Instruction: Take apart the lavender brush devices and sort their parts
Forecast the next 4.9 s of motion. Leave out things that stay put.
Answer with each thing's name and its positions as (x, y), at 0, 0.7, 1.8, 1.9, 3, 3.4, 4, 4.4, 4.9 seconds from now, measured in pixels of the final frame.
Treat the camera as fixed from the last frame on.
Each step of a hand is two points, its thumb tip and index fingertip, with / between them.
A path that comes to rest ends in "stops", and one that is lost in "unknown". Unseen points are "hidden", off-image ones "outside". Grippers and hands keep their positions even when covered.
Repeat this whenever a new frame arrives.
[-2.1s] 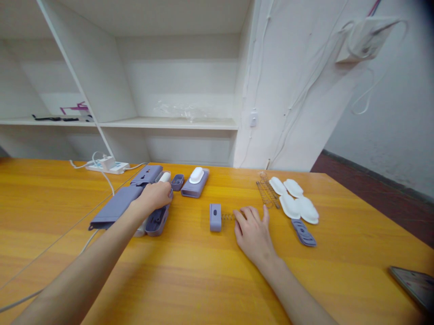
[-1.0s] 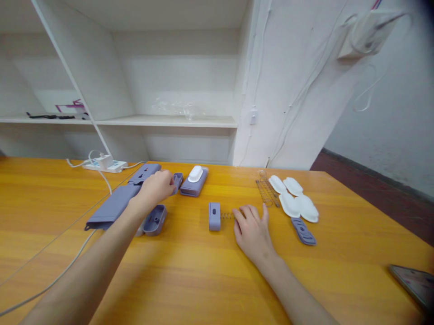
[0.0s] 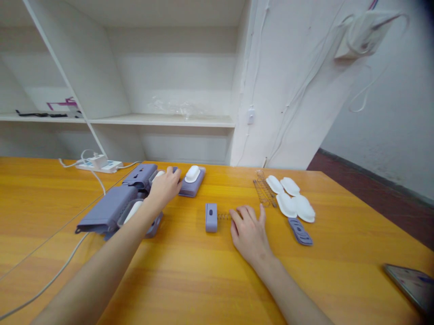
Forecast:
lavender end cap with oval hole: (211, 217) (211, 217) (209, 217) (206, 213) (198, 212) (198, 228) (161, 215) (151, 218) (147, 218)
metal coil spring: (224, 217) (224, 217) (224, 217) (223, 215) (232, 202) (231, 202) (231, 203) (229, 203) (226, 213)
left hand: (181, 181)/(179, 177) (164, 230)/(169, 229) (220, 233)/(210, 200) (217, 226)/(202, 194) (209, 225)/(200, 200) (207, 244)/(203, 226) (161, 227)/(165, 212) (144, 230)/(156, 199) (219, 232)/(224, 212)
right hand: (234, 221)/(230, 213) (234, 221)/(230, 214) (236, 219)/(231, 213) (235, 217)/(232, 212) (242, 212)/(243, 206) (242, 213)/(242, 207) (242, 213)/(241, 208) (242, 213)/(241, 208) (234, 218)/(231, 211)

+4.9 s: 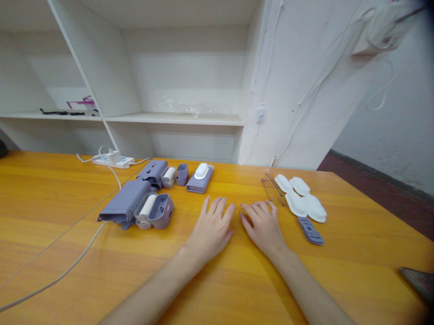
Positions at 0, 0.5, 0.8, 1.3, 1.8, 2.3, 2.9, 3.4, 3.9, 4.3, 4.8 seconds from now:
metal coil spring: (236, 209) (226, 215) (232, 224) (218, 219) (219, 205) (223, 209) (224, 211) (228, 209) (231, 204) (280, 186) (269, 182)
flat lavender oval plate: hidden (241, 218) (240, 221) (244, 217) (256, 208) (303, 207) (305, 215) (306, 218) (308, 222) stops
left hand: (229, 226)/(234, 208) (209, 216)/(220, 210) (227, 235)/(237, 222) (238, 224)/(236, 214) (226, 204)/(224, 213) (223, 215)/(221, 212) (223, 216)/(221, 214) (225, 216)/(224, 213) (234, 207)/(221, 203) (234, 222)/(232, 212) (235, 225)/(234, 213)
right hand: (244, 214)/(241, 207) (237, 224)/(236, 208) (239, 224)/(233, 206) (243, 212)/(239, 198) (256, 208)/(254, 195) (295, 205)/(297, 198) (300, 215)/(312, 222) (284, 205)/(291, 203) (241, 221)/(238, 208) (283, 194)/(285, 190) (275, 184)/(280, 183)

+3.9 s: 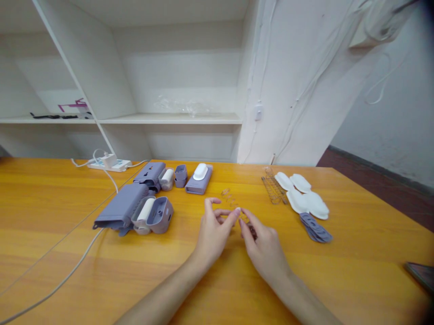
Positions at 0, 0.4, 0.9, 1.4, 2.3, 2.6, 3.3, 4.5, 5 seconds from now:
metal coil spring: (233, 205) (281, 184) (270, 180) (275, 186) stops
lavender brush device with white top: (199, 179) (199, 179) (199, 179) (199, 179) (200, 177) (197, 178) (193, 179) (224, 184) (223, 184)
left hand: (235, 208)/(222, 204) (236, 223)/(233, 213) (237, 227)/(235, 214) (222, 211)/(220, 199) (207, 191)/(196, 176) (205, 191)/(193, 176) (201, 191)/(189, 177) (225, 202)/(222, 187) (223, 218)/(219, 219)
right hand: (243, 222)/(240, 209) (285, 192)/(286, 188) (276, 182)/(281, 181) (256, 204)/(254, 197) (248, 212)/(244, 206) (248, 212)/(244, 206) (248, 212)/(244, 207) (275, 214)/(272, 207) (276, 219)/(274, 216)

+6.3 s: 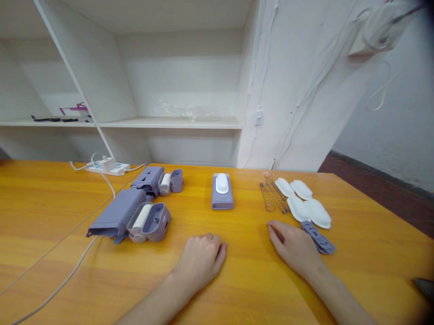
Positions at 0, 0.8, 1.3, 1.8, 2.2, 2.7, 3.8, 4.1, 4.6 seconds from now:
right hand: (273, 228)/(268, 227) (272, 229)/(267, 227) (272, 228)/(268, 227) (272, 229)/(268, 228) (281, 223)/(276, 218) (297, 210)/(300, 204) (300, 208)/(306, 206) (300, 209)/(302, 204) (296, 211)/(302, 205)

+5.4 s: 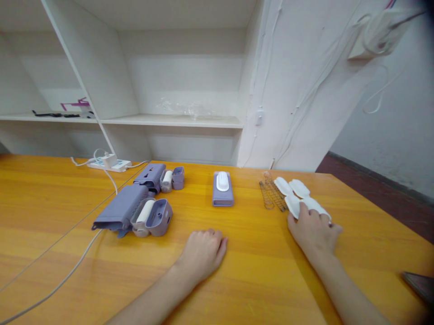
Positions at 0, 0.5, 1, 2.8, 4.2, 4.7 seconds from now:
right hand: (294, 212)/(302, 209) (294, 211)/(303, 208) (294, 212)/(302, 208) (281, 240)/(276, 247) (250, 237)/(246, 241) (250, 237)/(246, 242)

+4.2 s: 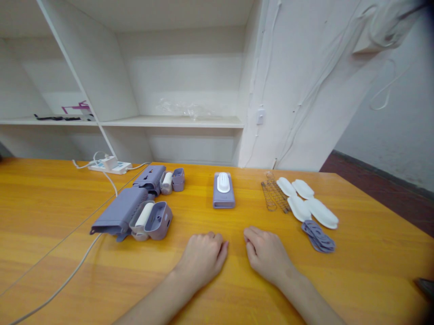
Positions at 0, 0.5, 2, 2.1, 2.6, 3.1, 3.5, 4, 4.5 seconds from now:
lavender brush device with white top: (224, 190) (224, 190) (224, 190) (224, 190) (224, 190) (224, 190) (224, 190) (224, 190) (234, 199)
left hand: (226, 243)/(219, 250) (226, 242)/(219, 250) (225, 242)/(219, 250) (225, 242)/(219, 250) (225, 242)/(219, 249) (225, 242)/(219, 250) (224, 238)/(218, 241) (233, 207)/(212, 187) (229, 220)/(223, 197)
right hand: (252, 241)/(247, 245) (252, 240)/(248, 246) (251, 241)/(248, 246) (251, 241)/(248, 246) (250, 240)/(247, 245) (251, 240)/(247, 245) (251, 241)/(248, 246) (252, 241)/(248, 245) (258, 230)/(253, 225)

